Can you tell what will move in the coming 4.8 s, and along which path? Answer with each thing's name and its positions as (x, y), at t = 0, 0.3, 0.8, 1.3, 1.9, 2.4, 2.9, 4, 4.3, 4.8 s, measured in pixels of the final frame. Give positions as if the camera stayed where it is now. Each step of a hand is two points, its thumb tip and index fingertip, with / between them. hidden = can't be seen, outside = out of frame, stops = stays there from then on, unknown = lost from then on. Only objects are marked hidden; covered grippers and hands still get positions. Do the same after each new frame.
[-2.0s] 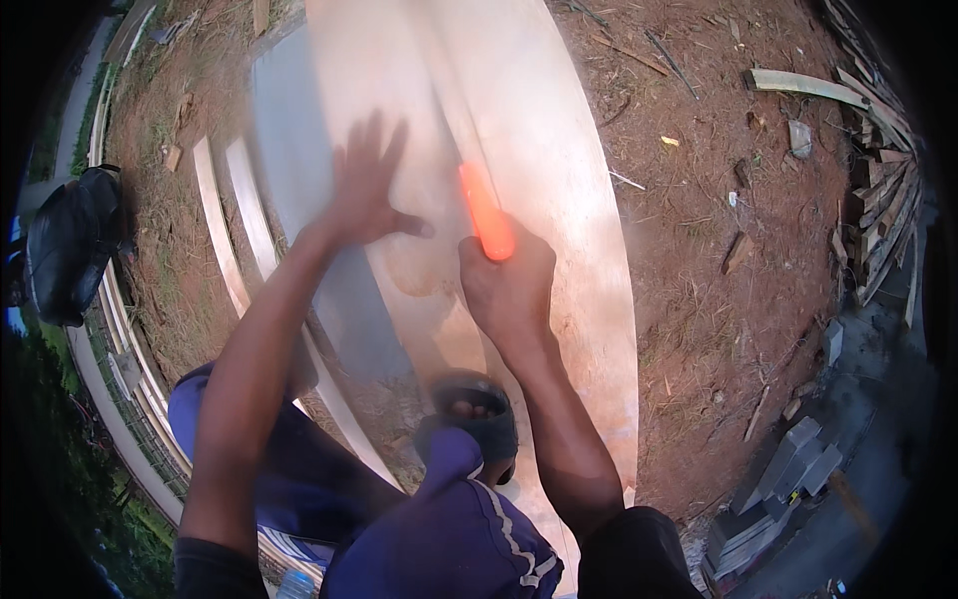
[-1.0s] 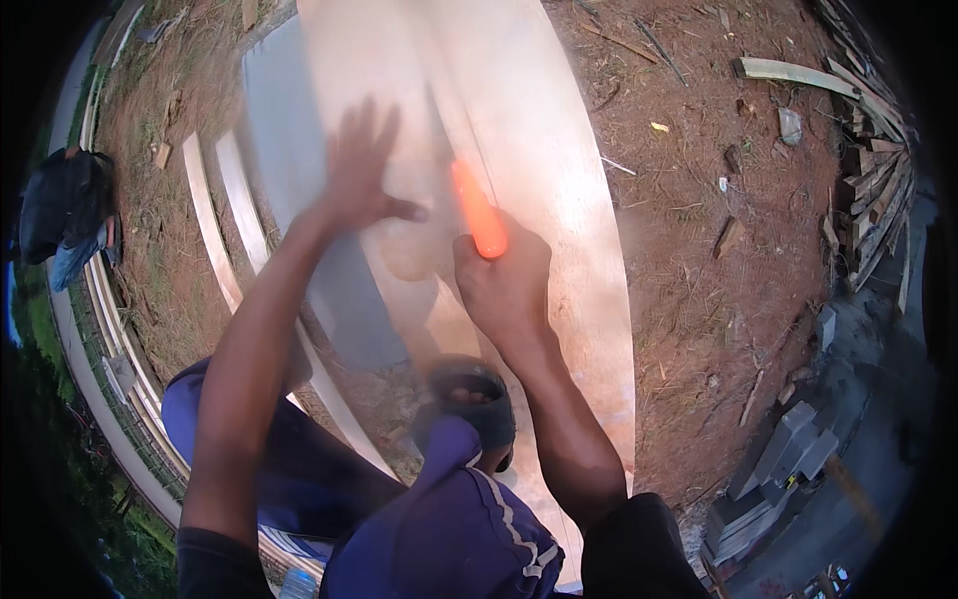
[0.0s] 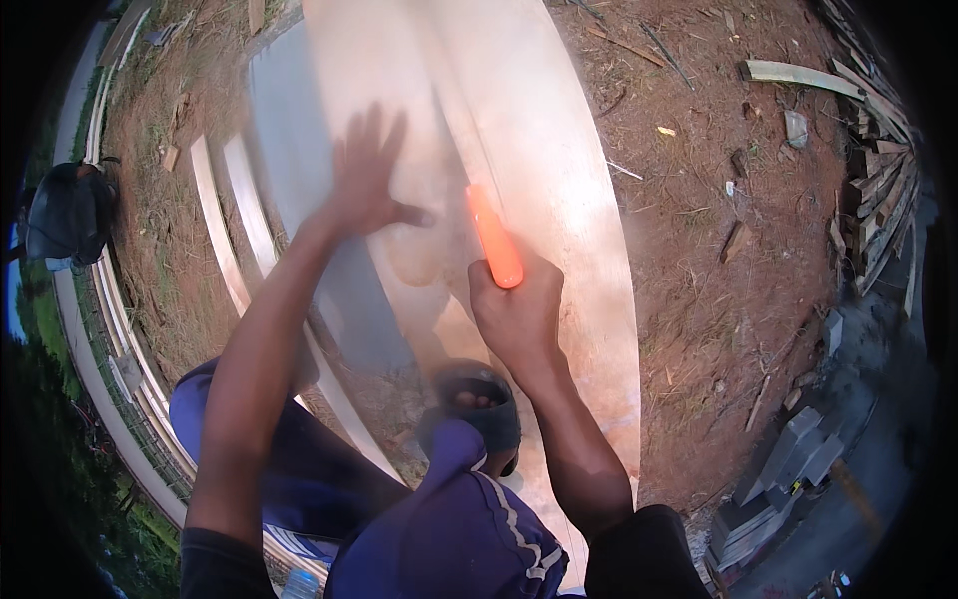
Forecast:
hand saw with orange handle: (476, 193) (538, 402) (536, 382) (530, 367) (541, 390) (548, 404) (529, 384) (480, 230) (528, 368) (528, 358)
right hand: (483, 290)/(492, 244) (534, 437)/(536, 387) (539, 424)/(538, 387) (529, 408)/(528, 371) (544, 434)/(542, 395) (552, 447)/(546, 417) (532, 425)/(530, 378) (490, 314)/(494, 270) (523, 411)/(525, 368) (522, 400)/(524, 364)

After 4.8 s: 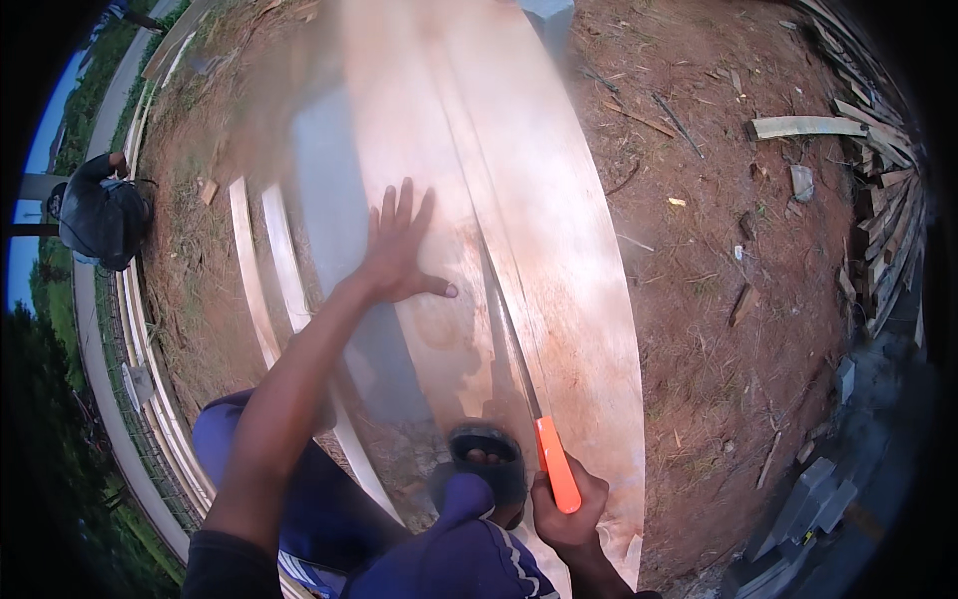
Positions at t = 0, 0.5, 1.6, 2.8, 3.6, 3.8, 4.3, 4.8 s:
hand saw with orange handle: (542, 419) (536, 401) (558, 482) (503, 279) (550, 467) (510, 312) (511, 282) (512, 282)
right hand: (533, 457)/(537, 424) (533, 449)/(535, 423) (558, 511)/(559, 483) (514, 369)/(516, 360) (549, 497)/(551, 467) (521, 391)/(526, 358) (516, 356)/(517, 352) (519, 369)/(520, 347)

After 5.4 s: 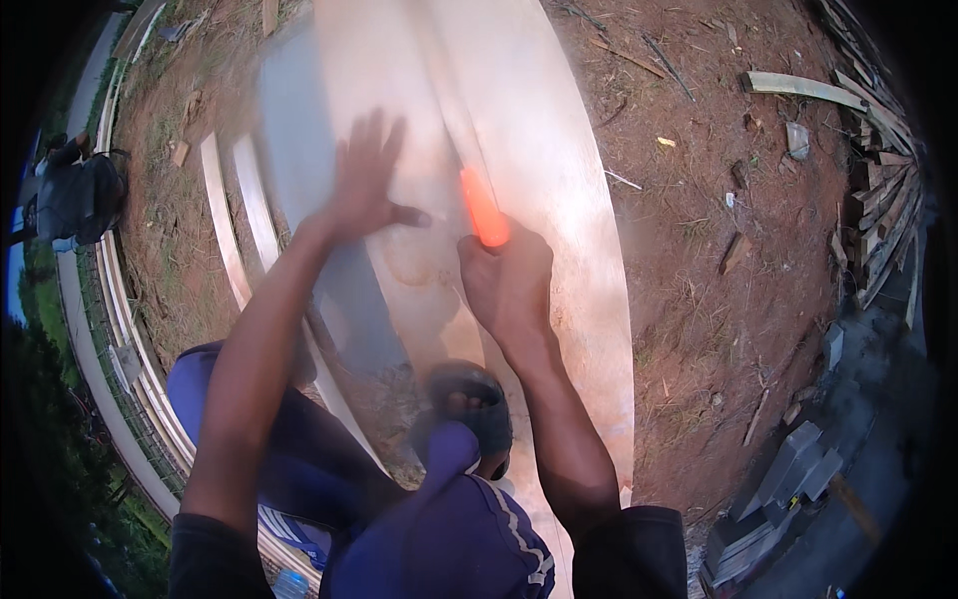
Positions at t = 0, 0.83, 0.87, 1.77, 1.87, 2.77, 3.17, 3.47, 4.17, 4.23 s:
hand saw with orange handle: (469, 175) (500, 318) (481, 260) (528, 423) (484, 264) (529, 411) (528, 408) (472, 191) (526, 389) (533, 415)
right hand: (480, 267)/(483, 245) (515, 411)/(515, 376) (503, 373)/(503, 337) (535, 483)/(534, 443) (490, 341)/(487, 328) (536, 473)/(536, 437) (536, 471)/(534, 433) (478, 278)/(483, 252) (531, 445)/(529, 411) (530, 449)/(528, 416)

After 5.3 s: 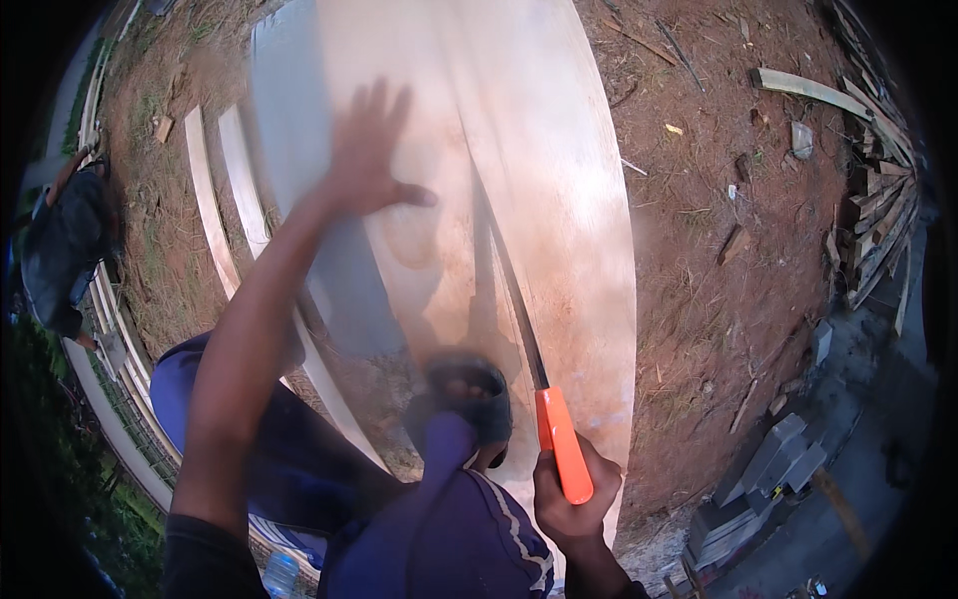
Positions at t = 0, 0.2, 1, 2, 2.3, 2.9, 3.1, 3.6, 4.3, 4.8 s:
hand saw with orange handle: (545, 391) (483, 164) (562, 417) (590, 379) (581, 429) (544, 208) (582, 432) (585, 408) (543, 263) (553, 285)
right hand: (542, 445)/(543, 410) (487, 263)/(496, 224) (560, 474)/(570, 438) (601, 452)/(599, 424) (583, 485)/(584, 491) (555, 283)/(556, 290) (579, 486)/(589, 447) (582, 463)/(589, 425) (550, 330)/(546, 323) (560, 349)/(555, 334)

